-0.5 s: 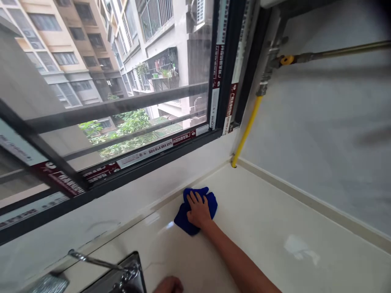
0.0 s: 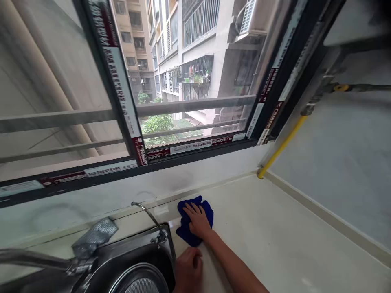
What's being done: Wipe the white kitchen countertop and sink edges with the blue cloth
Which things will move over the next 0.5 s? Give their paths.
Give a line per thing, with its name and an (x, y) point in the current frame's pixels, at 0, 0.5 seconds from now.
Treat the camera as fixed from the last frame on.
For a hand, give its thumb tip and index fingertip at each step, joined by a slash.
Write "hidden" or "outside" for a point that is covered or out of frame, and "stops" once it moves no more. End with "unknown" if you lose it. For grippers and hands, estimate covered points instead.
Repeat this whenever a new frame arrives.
blue cloth: (195, 220) (202, 272)
left hand: (194, 258)/(200, 258) outside
right hand: (191, 226)/(183, 208) (206, 290)/(185, 263)

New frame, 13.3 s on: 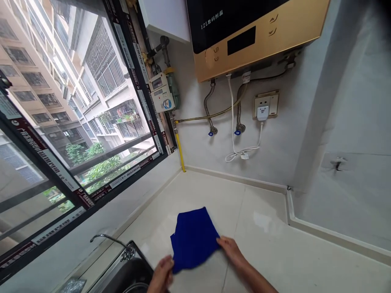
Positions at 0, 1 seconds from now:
blue cloth: (194, 238) (192, 247)
left hand: (176, 257)/(173, 256) (155, 228)/(156, 229)
right hand: (215, 236)/(220, 248) (214, 217)/(219, 227)

